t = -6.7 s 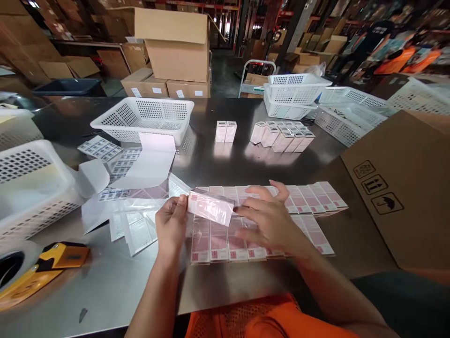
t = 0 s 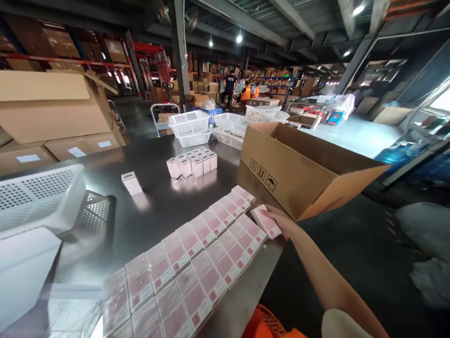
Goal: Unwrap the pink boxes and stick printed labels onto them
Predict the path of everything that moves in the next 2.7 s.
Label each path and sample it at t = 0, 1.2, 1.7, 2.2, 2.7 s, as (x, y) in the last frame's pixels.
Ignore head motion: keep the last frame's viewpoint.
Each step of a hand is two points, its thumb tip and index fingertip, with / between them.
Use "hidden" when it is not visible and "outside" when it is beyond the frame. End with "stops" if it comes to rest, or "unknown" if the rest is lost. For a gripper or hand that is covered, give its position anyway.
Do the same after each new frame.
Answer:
small pink box: (131, 183) (131, 183) (111, 201) (128, 303) (156, 280)
right hand: (258, 210)/(258, 210) (150, 185)/(148, 174) (93, 210)/(93, 202) (111, 301)/(71, 308) (150, 292)/(141, 294)

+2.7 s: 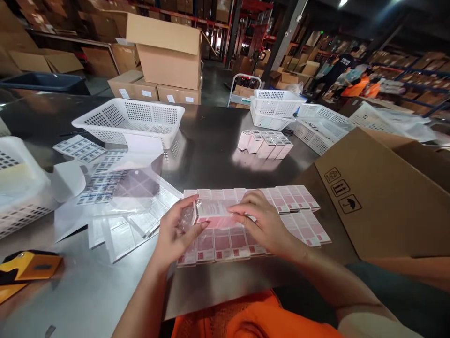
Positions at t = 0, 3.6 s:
small pink box: (219, 212) (204, 198)
crumpled clear plastic wrap: (188, 220) (182, 246)
left hand: (205, 221)/(197, 198) (187, 214)/(195, 206)
right hand: (234, 214)/(228, 211) (207, 215)/(210, 221)

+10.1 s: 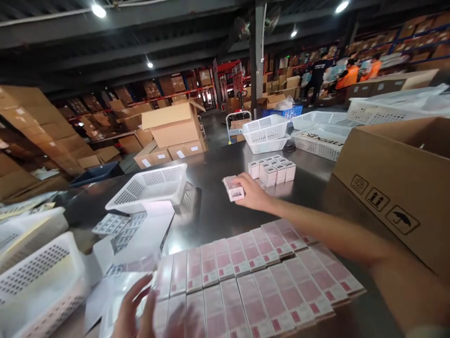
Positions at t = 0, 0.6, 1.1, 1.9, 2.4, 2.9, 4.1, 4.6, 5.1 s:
small pink box: (233, 188) (229, 277) (218, 281) (387, 240) (340, 255) stops
small pink box: (269, 176) (269, 176) (269, 176) (269, 176) (269, 176) (269, 176) (235, 237) (216, 263) (225, 253)
crumpled clear plastic wrap: (233, 188) (230, 275) (229, 285) hidden hidden (191, 281) (187, 276) (170, 290) (181, 287)
left hand: (174, 283)/(168, 257) (230, 293)/(211, 256) (195, 260)/(201, 260) unknown
right hand: (234, 197)/(229, 187) (253, 270)/(246, 269) (259, 315)/(257, 315) (414, 216)/(380, 212) (332, 225)/(333, 215) (263, 173)/(264, 168) unknown

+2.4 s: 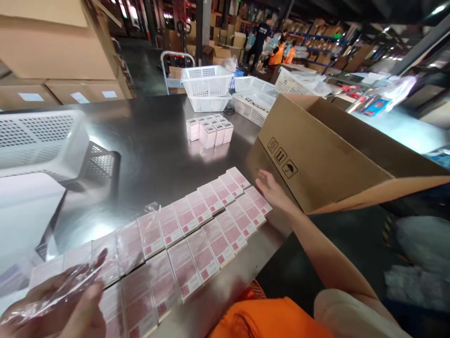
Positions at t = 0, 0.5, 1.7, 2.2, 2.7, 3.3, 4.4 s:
small pink box: (208, 136) (208, 136) (167, 208) (142, 240) (153, 227) (188, 242) (163, 229)
crumpled clear plastic wrap: hidden (79, 299) (70, 295) (31, 331) (56, 317) (128, 284) (129, 302)
right hand: (256, 177)/(257, 169) (202, 131)/(204, 124) unknown

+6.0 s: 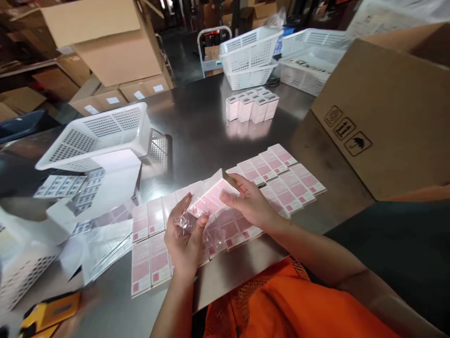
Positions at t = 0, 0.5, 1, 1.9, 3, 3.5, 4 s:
small pink box: (213, 197) (299, 150) (297, 151) (290, 156) stops
small pink box: (259, 111) (259, 111) (259, 111) (205, 205) (205, 206) (205, 204) (189, 213)
crumpled clear plastic wrap: (191, 228) (182, 232) (174, 230) (175, 232) (162, 227) (164, 227) (158, 237)
left hand: (202, 213)/(187, 202) (194, 224)/(174, 215) (194, 219)/(186, 234) (198, 228)/(191, 207) (185, 224)/(170, 209) (185, 223)/(170, 208) (184, 228)/(166, 210)
right hand: (218, 200)/(215, 181) (300, 132)/(301, 136) (258, 103)/(260, 95) (207, 198)/(195, 193) (207, 206)/(200, 209) (211, 203)/(203, 201) (209, 203)/(207, 202)

